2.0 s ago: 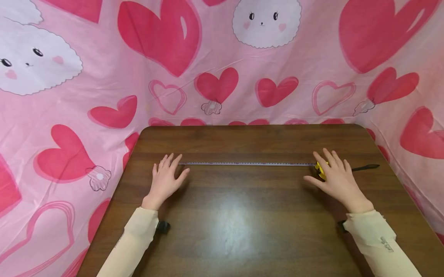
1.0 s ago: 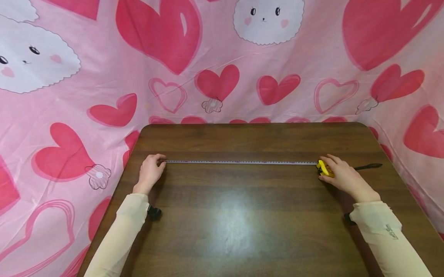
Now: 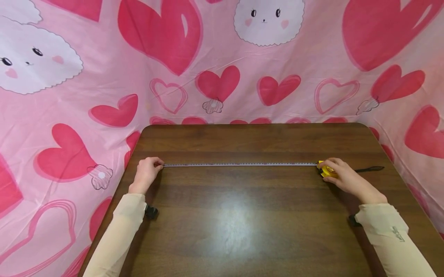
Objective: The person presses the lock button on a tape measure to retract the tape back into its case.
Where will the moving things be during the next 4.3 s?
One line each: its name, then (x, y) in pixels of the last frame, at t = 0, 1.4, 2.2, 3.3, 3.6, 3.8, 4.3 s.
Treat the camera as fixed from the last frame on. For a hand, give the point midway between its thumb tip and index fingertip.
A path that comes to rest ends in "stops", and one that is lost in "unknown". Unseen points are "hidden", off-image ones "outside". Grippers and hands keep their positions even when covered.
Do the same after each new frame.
left hand: (160, 166) (158, 164) (161, 164) (166, 164) (167, 164) (169, 164) (173, 165)

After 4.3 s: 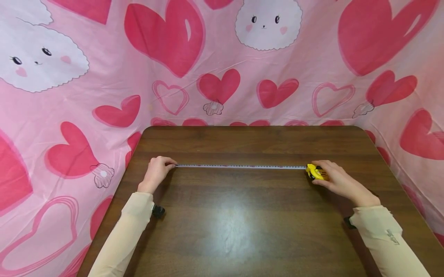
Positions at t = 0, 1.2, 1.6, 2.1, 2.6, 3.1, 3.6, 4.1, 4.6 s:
yellow and black tape measure: (314, 172) (309, 173) (307, 173) (305, 174) (304, 174) (303, 175) (302, 174) (300, 174) (298, 174)
left hand: (174, 165) (180, 165) (182, 165) (186, 166) (189, 166) (193, 167) (196, 167) (200, 167) (205, 167)
right hand: (315, 174) (309, 173) (308, 174) (305, 174) (304, 175) (303, 175) (301, 175) (299, 175) (297, 175)

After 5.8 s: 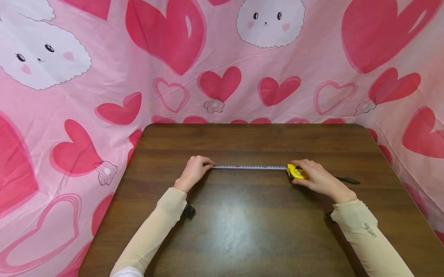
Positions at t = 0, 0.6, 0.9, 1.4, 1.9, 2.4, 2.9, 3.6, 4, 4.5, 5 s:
yellow and black tape measure: (295, 172) (292, 172) (291, 172) (289, 172) (286, 172) (284, 173) (282, 172) (280, 172) (278, 172) (276, 173) (274, 174)
left hand: (213, 166) (217, 166) (217, 166) (219, 166) (222, 166) (224, 166) (226, 166) (230, 167) (232, 166) (236, 167) (241, 168)
right hand: (294, 173) (291, 173) (290, 173) (287, 173) (284, 173) (282, 173) (280, 173) (278, 174) (275, 174) (273, 174) unknown

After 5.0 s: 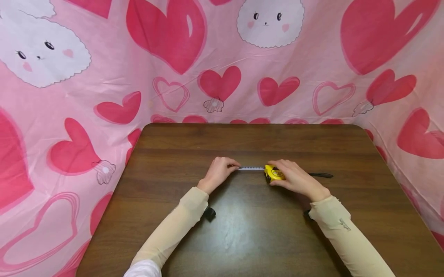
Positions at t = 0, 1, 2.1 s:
yellow and black tape measure: (273, 174) (266, 175) (261, 177)
left hand: (240, 167) (246, 168) (254, 169)

